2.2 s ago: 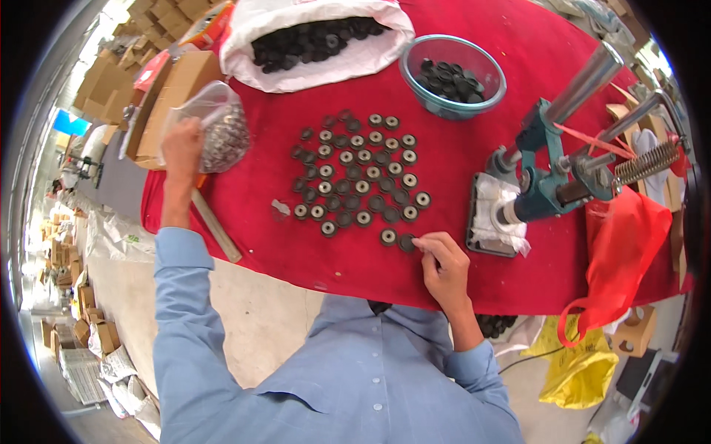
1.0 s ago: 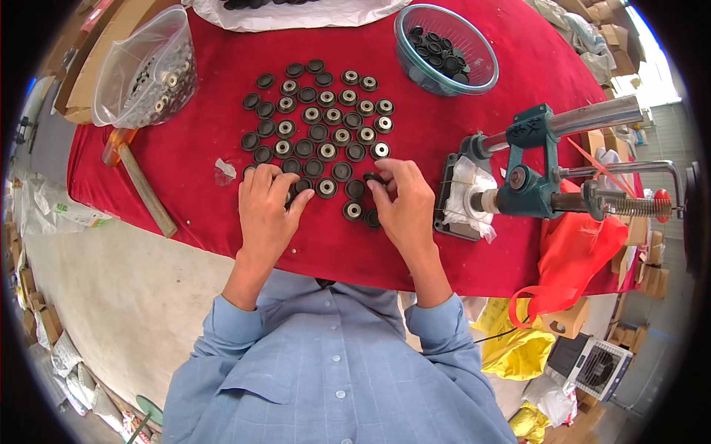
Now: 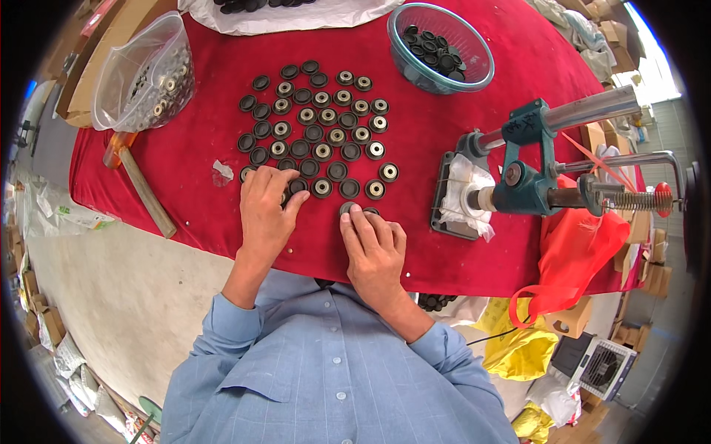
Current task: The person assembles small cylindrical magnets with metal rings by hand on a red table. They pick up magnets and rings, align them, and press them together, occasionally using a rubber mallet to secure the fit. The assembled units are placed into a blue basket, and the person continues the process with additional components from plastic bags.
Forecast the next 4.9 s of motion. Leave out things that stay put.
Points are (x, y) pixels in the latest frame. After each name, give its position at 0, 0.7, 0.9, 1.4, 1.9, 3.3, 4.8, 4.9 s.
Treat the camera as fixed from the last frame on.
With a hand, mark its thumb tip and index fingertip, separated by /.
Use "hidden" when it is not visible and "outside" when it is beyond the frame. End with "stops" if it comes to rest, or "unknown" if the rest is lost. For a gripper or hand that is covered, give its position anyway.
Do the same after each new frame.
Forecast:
black round cap: (348, 210) (347, 210) (320, 195) stops
black round cap: (295, 186) (295, 188) (267, 188) (278, 195) (279, 198) stops
black round cap: (371, 215) (371, 215) (373, 216) (376, 219) (375, 186) hidden (348, 213) (348, 213)
black round cap: (287, 166) (287, 166) (287, 166) (287, 166) (287, 166) (287, 165) (265, 176) (268, 176)
left hand: (303, 197)/(295, 176) (300, 194)/(291, 180) (277, 193)/(267, 178) (279, 207)/(280, 193) (281, 217)/(282, 201) (295, 175)/(286, 155) (263, 190)/(269, 174) (263, 193)/(272, 175)
right hand: (352, 239)/(348, 217) (344, 241)/(344, 219) (363, 232)/(363, 209) (377, 221)/(384, 206) (377, 191)/(379, 182) (350, 189)/(360, 174) (349, 193)/(345, 176) (353, 181)/(351, 164)

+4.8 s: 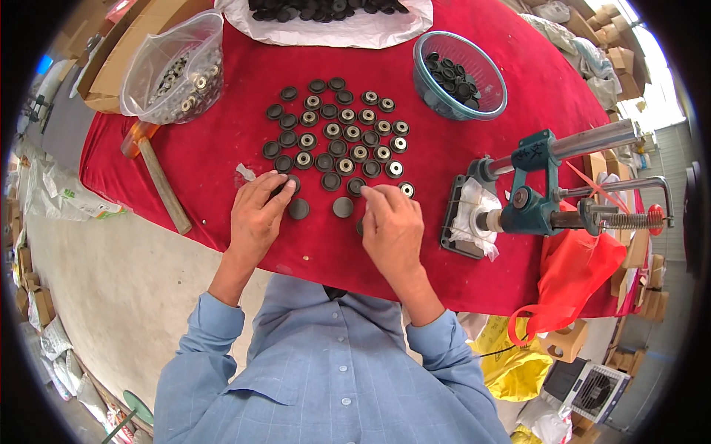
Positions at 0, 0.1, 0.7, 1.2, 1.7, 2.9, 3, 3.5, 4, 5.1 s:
black round cap: (355, 186) (355, 186) (406, 174) (406, 189) stops
black round cap: (283, 163) (283, 163) (281, 163) (279, 164) (280, 163) (270, 191) (268, 192) stops
black round cap: (330, 181) (330, 181) (330, 181) (330, 181) (330, 181) (329, 184) (327, 184) (399, 168) (394, 168) hidden
black round cap: (271, 150) (271, 150) (271, 150) (271, 150) (271, 150) (271, 150) (271, 150) (271, 150) (276, 148) (325, 165)
left hand: (283, 198)/(292, 183) (283, 200)/(295, 184) (277, 170)/(270, 155) (283, 169)/(275, 156) (284, 169)/(280, 156) (261, 213)/(273, 194) (260, 214)/(273, 195) (257, 203)/(263, 184) (280, 154)/(276, 135) (319, 181)/(329, 167)
right hand: (368, 209)/(365, 192) (372, 197)/(371, 181) (404, 180)/(411, 167) (410, 204)/(408, 191) (411, 214)/(407, 195) (328, 192)/(334, 179) (325, 192)/(332, 179) (396, 169)/(404, 158) (396, 179)/(396, 167) (368, 182)/(374, 166)

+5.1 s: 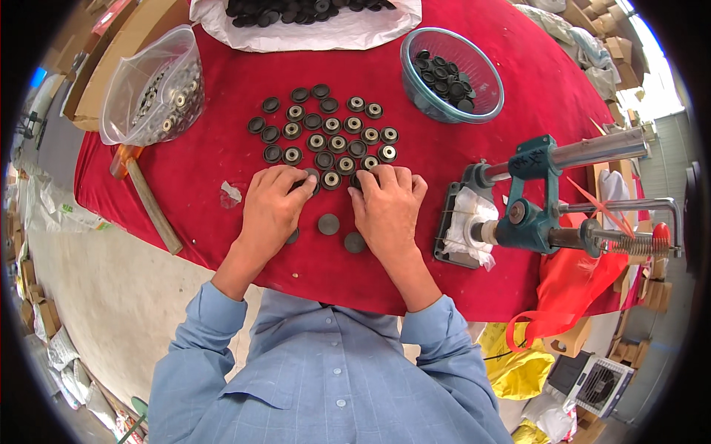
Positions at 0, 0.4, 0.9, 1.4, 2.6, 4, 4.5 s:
black round cap: (309, 180) (314, 184) (314, 188) (313, 187) (314, 190) (305, 194) (312, 188)
black round cap: (358, 180) (359, 183) (346, 185) (337, 174) (330, 177) stops
left hand: (306, 194)/(314, 179) (314, 206)/(315, 189) (306, 208)/(313, 194) (310, 215)/(317, 189) (310, 210)/(313, 193) (305, 206)/(305, 187) (310, 202)/(310, 190)
right hand: (356, 192)/(361, 176) (356, 196)/(365, 179) (345, 193)/(346, 177) (341, 182)/(337, 167) (341, 202)/(334, 178) (355, 171)/(348, 157) (322, 167)/(331, 157)

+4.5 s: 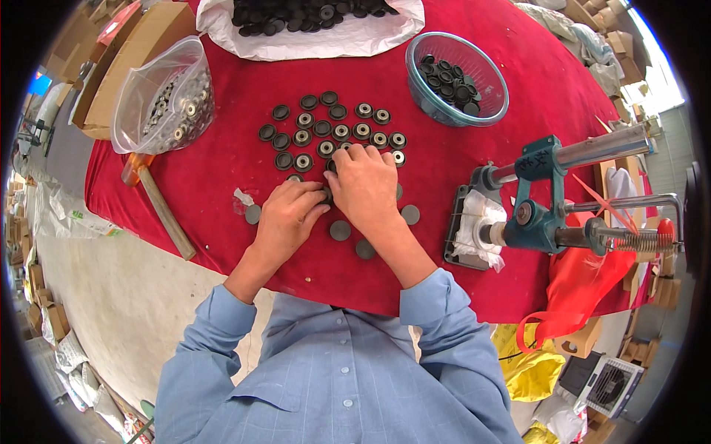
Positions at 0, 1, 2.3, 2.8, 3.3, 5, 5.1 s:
black round cap: (323, 194) (253, 173) (292, 181) stops
black round cap: (332, 166) (319, 208) (354, 165) (354, 171) stops
black round cap: (364, 152) (364, 152) (364, 152) (364, 152) (369, 151) (380, 168) (381, 169)
black round cap: (283, 161) (283, 161) (283, 161) (283, 161) (283, 160) (299, 164) (301, 165)
left hand: (321, 208)/(321, 196) (248, 172)/(252, 161) (295, 213)/(296, 189) (277, 167)/(276, 149) (283, 166)/(283, 149) (308, 187)/(309, 160) (310, 189)/(311, 161)
right hand: (332, 173)/(341, 163) (322, 215)/(318, 198) (360, 176)/(358, 169) (362, 202)/(359, 178) (370, 160)/(368, 147) (376, 197)/(380, 172) (375, 200)/(380, 174)

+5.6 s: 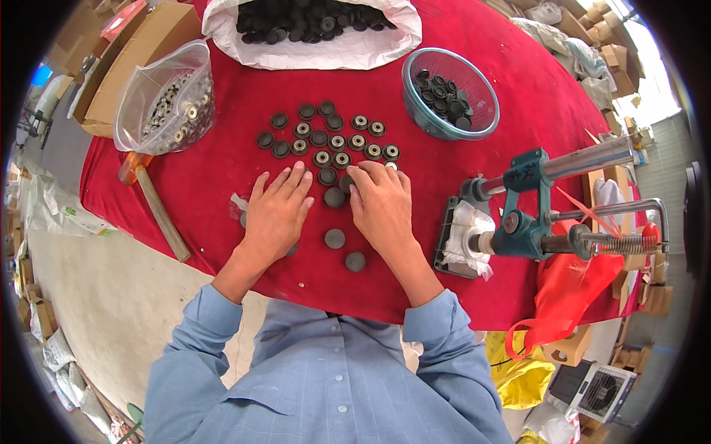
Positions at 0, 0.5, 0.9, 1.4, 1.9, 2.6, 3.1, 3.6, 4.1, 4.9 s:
black round cap: (281, 149) (281, 149) (278, 154) (307, 147) (313, 154) (318, 157) (320, 155) (319, 156) (303, 149) hidden
black round cap: (327, 175) (325, 172) (323, 181) (391, 166) (389, 169) (389, 168) (391, 167) (390, 170) (391, 168) (385, 170)
left hand: (304, 201)/(306, 174) (272, 164)/(271, 146) (280, 164)/(278, 147) (300, 153)/(304, 138) (308, 162)/(314, 148) (312, 167)/(318, 153) (312, 164)/(318, 151) (314, 166)/(319, 154) (302, 158)/(305, 146) (299, 160)/(303, 147)
right hand: (351, 189)/(351, 171) (323, 182)/(331, 170) (324, 186)/(326, 170) (394, 169)/(395, 161) (392, 197)/(387, 171) (389, 190)/(386, 171) (392, 187)/(388, 168) (396, 199)/(392, 176) (393, 180)/(395, 163) (401, 170)/(402, 163)

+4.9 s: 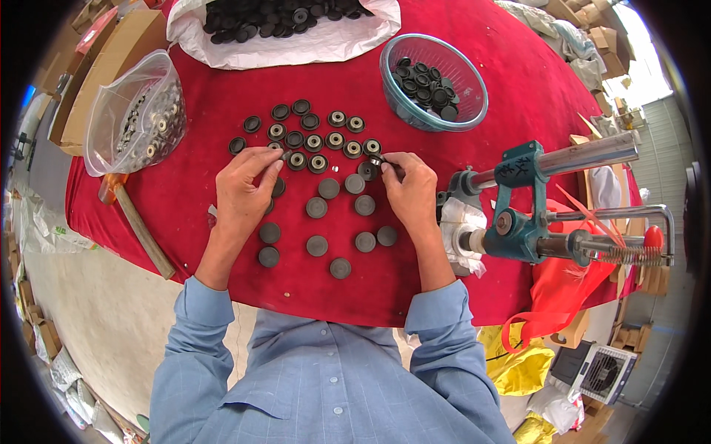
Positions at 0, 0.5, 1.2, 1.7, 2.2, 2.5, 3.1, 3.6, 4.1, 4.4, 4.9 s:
black round cap: (368, 170) (368, 170) (368, 170) (368, 170) (368, 170) (368, 170) (364, 169) (341, 211) (342, 226) (344, 246) (339, 250)
black round base: (378, 160) (386, 161) (386, 163) (344, 197) (336, 239) (385, 193) (386, 196) stops
small silver metal ring: (375, 162) (384, 163) (383, 165) (336, 198) (327, 234) (334, 218) (327, 215) (341, 220) (340, 230) (342, 246) (337, 250)
left hand: (276, 164)/(279, 150) (280, 160)/(282, 148) (293, 181)/(301, 162) (339, 210)/(340, 193) (322, 225)/(336, 222) (322, 210)/(338, 213) (318, 210)/(326, 209) (336, 225)/(336, 214) (328, 235)/(321, 220) (337, 252)/(334, 228) (334, 256)/(332, 236)
right hand: (386, 166)/(387, 158) (395, 166)/(393, 162) (393, 168)/(392, 164) (352, 209)/(354, 195) (334, 247)/(338, 216) (376, 206)/(387, 181) (363, 172)/(372, 158) (350, 217)/(349, 201) (343, 238)/(345, 217) (348, 248)/(347, 227) (345, 253)/(343, 232)

